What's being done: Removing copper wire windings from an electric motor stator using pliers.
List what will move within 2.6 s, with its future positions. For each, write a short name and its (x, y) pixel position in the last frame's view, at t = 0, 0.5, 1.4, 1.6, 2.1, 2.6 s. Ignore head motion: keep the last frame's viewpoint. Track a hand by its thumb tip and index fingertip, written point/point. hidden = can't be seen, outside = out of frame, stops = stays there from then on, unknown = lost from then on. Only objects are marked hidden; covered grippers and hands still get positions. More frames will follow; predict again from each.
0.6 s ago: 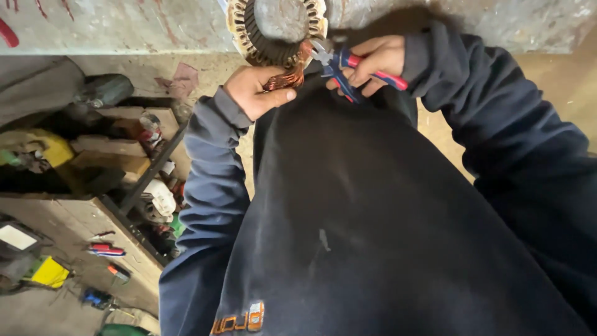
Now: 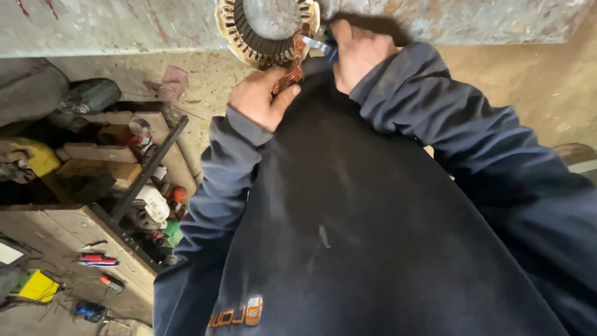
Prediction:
red and blue handled pliers: (324, 49) (331, 62) (382, 5) outside outside outside
copper wire bundle: (293, 71) (299, 70) (298, 83) (294, 81) (282, 132) (242, 127)
left hand: (295, 87)/(284, 72) (305, 84)/(308, 77) (306, 106)/(297, 99) (300, 97)/(291, 97) (256, 160)/(254, 145) (227, 144)/(207, 115)
right hand: (341, 62)/(339, 35) (345, 83)/(318, 76) (381, 37)/(380, 11) (379, 17)/outside (327, 95)/(321, 78) (267, 113)/(273, 93)

